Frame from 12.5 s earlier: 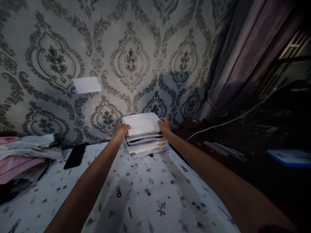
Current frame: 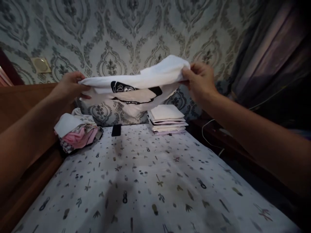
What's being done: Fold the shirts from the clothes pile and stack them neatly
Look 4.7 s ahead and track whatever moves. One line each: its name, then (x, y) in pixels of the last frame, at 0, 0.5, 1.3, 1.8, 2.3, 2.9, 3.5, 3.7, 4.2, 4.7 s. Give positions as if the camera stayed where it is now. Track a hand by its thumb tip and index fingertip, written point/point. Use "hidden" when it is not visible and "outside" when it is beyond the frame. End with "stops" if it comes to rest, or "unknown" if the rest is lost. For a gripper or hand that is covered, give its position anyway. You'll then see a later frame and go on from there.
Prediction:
white T-shirt with black print: (135, 91) (136, 155) (132, 167) (134, 173) (134, 173) (135, 171) (136, 170) (132, 171) stops
left hand: (94, 83)/(91, 84) (97, 169)/(99, 167) (100, 201)/(104, 194) (131, 193)/(135, 189) (156, 166)/(158, 159) (155, 141)/(156, 138) (130, 139)/(132, 137) (109, 138)/(112, 137) (106, 137)/(107, 135) (124, 145)/(120, 140)
right hand: (180, 71)/(184, 74) (174, 176)/(175, 183) (165, 196)/(170, 202) (176, 196)/(169, 196) (168, 178)/(165, 173) (151, 154)/(151, 153) (147, 136)/(144, 136) (144, 131)/(141, 128) (145, 129)/(142, 126) (139, 142)/(140, 137)

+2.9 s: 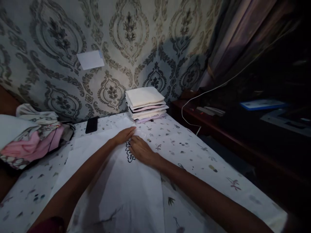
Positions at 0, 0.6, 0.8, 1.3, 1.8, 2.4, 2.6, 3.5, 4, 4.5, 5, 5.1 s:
white T-shirt with black print: (114, 172) (117, 168) (113, 169) (112, 169) (112, 169) (113, 171) (112, 168) (110, 169) (108, 172) stops
left hand: (135, 132)/(136, 128) (107, 134)/(110, 130) (81, 138)/(85, 135) (76, 138)/(78, 134) (100, 142)/(96, 137) (90, 138)/(93, 134) (76, 137)/(79, 136) (93, 144)/(94, 138) (91, 147)/(87, 139) (79, 166)/(73, 156) (73, 203)/(76, 182) (74, 204)/(75, 182)
right hand: (130, 148)/(131, 146) (126, 128)/(123, 127) (124, 121)/(120, 118) (123, 119)/(121, 116) (118, 136)/(119, 129) (117, 136)/(117, 133) (121, 125)/(119, 124) (99, 145)/(98, 139) (103, 145)/(104, 138) (117, 150)/(119, 142) (125, 225)/(114, 206) outside/(116, 232)

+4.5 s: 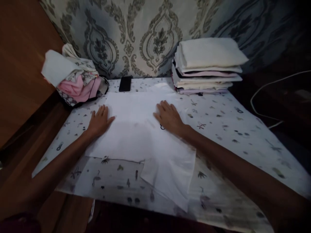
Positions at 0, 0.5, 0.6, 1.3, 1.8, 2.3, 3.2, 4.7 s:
white T-shirt with black print: (138, 129) (141, 129) (142, 129) (137, 129) (138, 128) (137, 130) (136, 137) (137, 135)
left hand: (114, 118)/(110, 109) (111, 143)/(112, 129) (112, 144)/(112, 129) (192, 194)/(202, 169) (118, 92)/(119, 91) (114, 94)/(116, 95) (107, 110)/(108, 110) (170, 131)/(174, 134)
right hand: (153, 115)/(154, 108) (155, 174)/(146, 158) (160, 194)/(148, 176) (167, 126)/(161, 120) (166, 89)/(162, 86) (160, 85)/(163, 84) (179, 124)/(174, 125) (187, 106)/(183, 104)

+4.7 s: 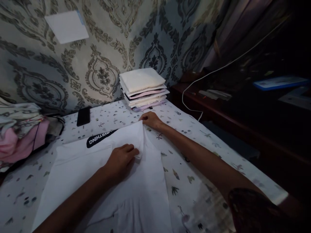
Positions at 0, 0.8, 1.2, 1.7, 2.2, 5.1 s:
white T-shirt with black print: (102, 175) (109, 171) (107, 174) (106, 174) (104, 176) (101, 161)
left hand: (131, 156)/(137, 157) (90, 149)/(88, 139) (54, 161)/(60, 159) (75, 158)/(77, 149) (45, 162)/(49, 157) (56, 171)/(55, 168)
right hand: (142, 122)/(139, 122) (120, 140)/(119, 132) (70, 160)/(70, 159) (64, 149)/(66, 154) (61, 163)/(59, 160) (156, 136)/(152, 142)

